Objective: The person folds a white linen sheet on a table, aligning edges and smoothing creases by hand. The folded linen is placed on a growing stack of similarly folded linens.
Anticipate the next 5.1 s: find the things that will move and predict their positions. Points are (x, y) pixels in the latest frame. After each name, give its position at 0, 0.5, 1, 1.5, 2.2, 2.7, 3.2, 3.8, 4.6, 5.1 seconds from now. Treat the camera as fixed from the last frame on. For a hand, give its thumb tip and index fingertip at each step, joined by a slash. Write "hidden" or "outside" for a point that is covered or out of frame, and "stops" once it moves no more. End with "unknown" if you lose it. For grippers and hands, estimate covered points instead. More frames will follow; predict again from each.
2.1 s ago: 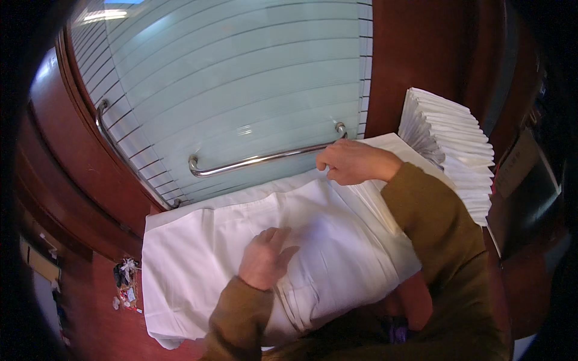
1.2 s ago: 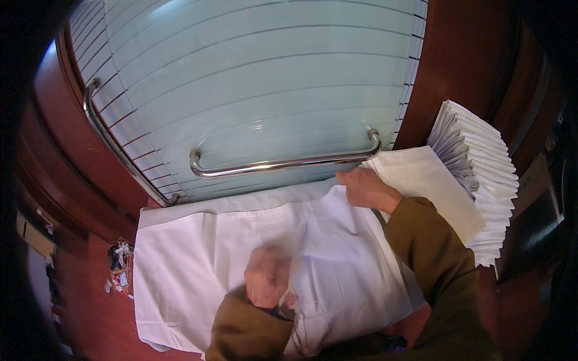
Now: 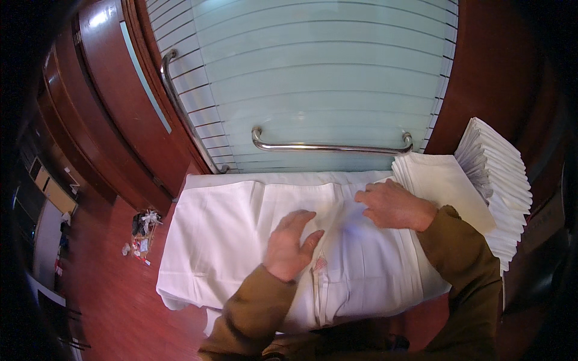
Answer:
white linen sheet: (284, 248) (281, 247) (285, 247) (284, 249) (289, 253) (291, 253) (295, 256) (293, 254) (290, 254) (281, 249)
left hand: (319, 234)/(313, 215) (247, 256)/(246, 243) (248, 272)/(241, 257) (264, 274)/(257, 257) (262, 276)/(254, 259) (261, 274)/(253, 260) (261, 273)/(252, 259) (264, 278)/(253, 261) (290, 303)/(285, 283) (262, 257)/(256, 242)
right hand: (371, 214)/(366, 204) (333, 258)/(321, 245) (331, 247)/(329, 236) (319, 247)/(317, 247) (334, 278)/(332, 275) (336, 303)/(333, 302) (353, 300)/(358, 302) (375, 293)/(378, 289) (350, 204)/(352, 203) (342, 189)/(346, 186)

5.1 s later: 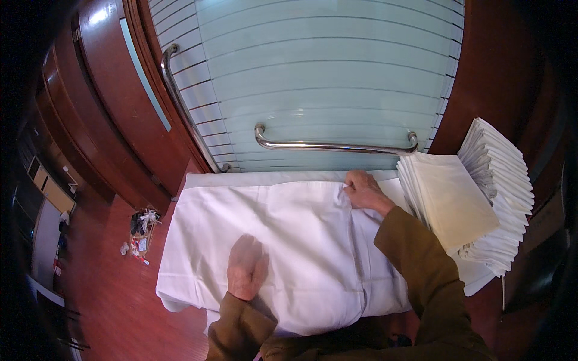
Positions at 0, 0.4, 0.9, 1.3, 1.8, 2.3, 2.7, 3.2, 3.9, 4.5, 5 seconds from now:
white linen sheet: (284, 250) (287, 249) (289, 249) (290, 249) (281, 259) (281, 259) (266, 255) (274, 249) (296, 246) stops
left hand: (266, 258)/(260, 243) (266, 261)/(263, 247) (268, 262)/(265, 249) (268, 262)/(266, 249) (264, 276)/(261, 262) (248, 290)/(241, 278) (213, 283)/(198, 278) (202, 281)/(198, 283) (254, 312)/(248, 302) (349, 312)/(350, 297) (365, 330)/(372, 317)
right hand: (346, 189)/(350, 186) (358, 180)/(358, 178) (370, 187)/(368, 183) (380, 181)/(376, 175) (377, 238)/(377, 224) (375, 286)/(376, 272) (313, 329)/(307, 312) (295, 320)/(291, 303) (374, 296)/(380, 281) (417, 282)/(427, 271) (423, 283)/(429, 271)

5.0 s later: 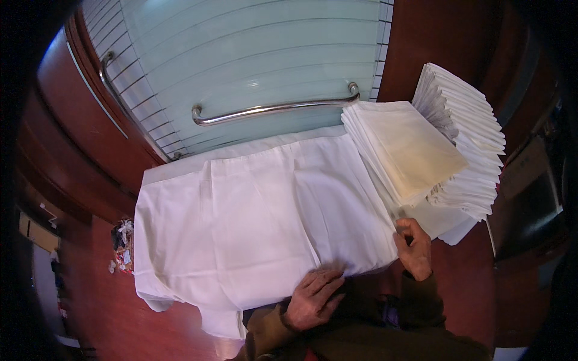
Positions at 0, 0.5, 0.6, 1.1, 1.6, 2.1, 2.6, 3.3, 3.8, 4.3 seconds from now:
white linen sheet: (262, 221) (257, 227) (256, 227) (251, 229) (230, 241) (213, 236) (194, 243) (191, 237) (217, 238) (256, 224)
left hand: (339, 294)/(341, 279) (317, 297)/(318, 285) (319, 297)/(320, 285) (304, 298)/(299, 287) (186, 297)/(178, 293) (159, 293)/(156, 293) (146, 297)/(151, 297) (148, 301)/(139, 299) (202, 285)/(187, 273) (255, 288)/(244, 274)
right hand: (394, 236)/(399, 223) (397, 247)/(402, 233) (399, 249)/(404, 238) (394, 257)/(398, 253) (333, 272)/(328, 257) (199, 304)/(189, 290) (197, 289)/(192, 279) (199, 294)/(195, 282) (237, 308)/(229, 293) (387, 232)/(394, 219)

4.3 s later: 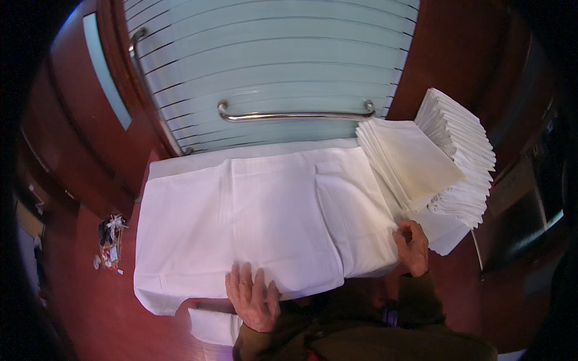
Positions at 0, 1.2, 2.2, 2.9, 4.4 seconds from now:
white linen sheet: (266, 226) (274, 224) (243, 228) (248, 233) (142, 247)
left hand: (271, 287)/(262, 273) (346, 290)/(346, 268) (334, 286)/(331, 275) (320, 308)/(319, 297) outside/(123, 349)
right hand: (394, 235)/(400, 224) (382, 247)/(370, 241) (339, 226)/(331, 237) (362, 155)/(345, 155) (79, 151)/(83, 167)

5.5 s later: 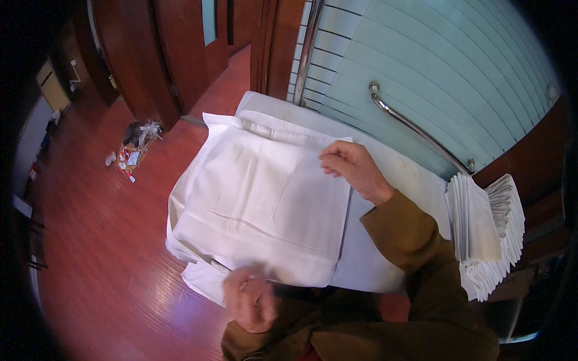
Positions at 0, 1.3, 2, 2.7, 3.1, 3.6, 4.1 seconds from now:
white linen sheet: (262, 203) (263, 202) (265, 200) (333, 220) (335, 229) (321, 219) (312, 214)
left hand: (267, 286)/(256, 275) (319, 285)/(315, 279) (315, 291)/(314, 287) (388, 299)/(392, 289) (302, 268)/(294, 258) (250, 258)/(243, 251) (250, 254)/(245, 247)
right hand: (324, 158)/(322, 161) (348, 142)/(346, 145) (342, 149)/(343, 156) (403, 164)/(403, 170) (395, 160)/(396, 159) (321, 140)/(322, 135) (300, 139)/(309, 140)

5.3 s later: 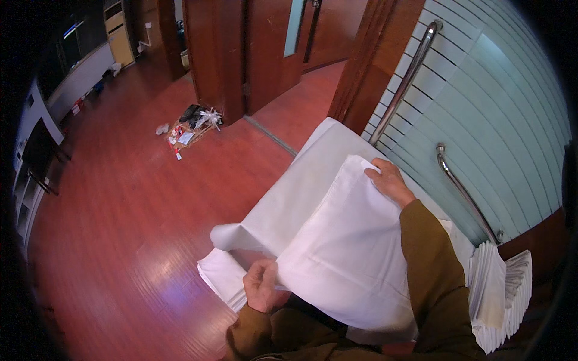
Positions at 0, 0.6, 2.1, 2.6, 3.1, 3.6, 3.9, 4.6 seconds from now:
white linen sheet: (352, 253) (370, 247) (377, 247) (382, 250) (379, 250) (389, 253) stops
left hand: (272, 268)/(274, 266) (329, 262)/(333, 245) (329, 246)/(333, 231) (364, 259)/(370, 246) (358, 258)/(362, 245) (359, 268)/(364, 250) (394, 267)/(398, 239) (362, 194)/(362, 175)
right hand: (366, 171)/(372, 171) (381, 185)/(379, 184) (404, 196)/(403, 197) (415, 212)/(414, 211) (410, 209)/(412, 208) (398, 234)/(401, 216) (401, 239)/(410, 218) (405, 242)/(417, 221)

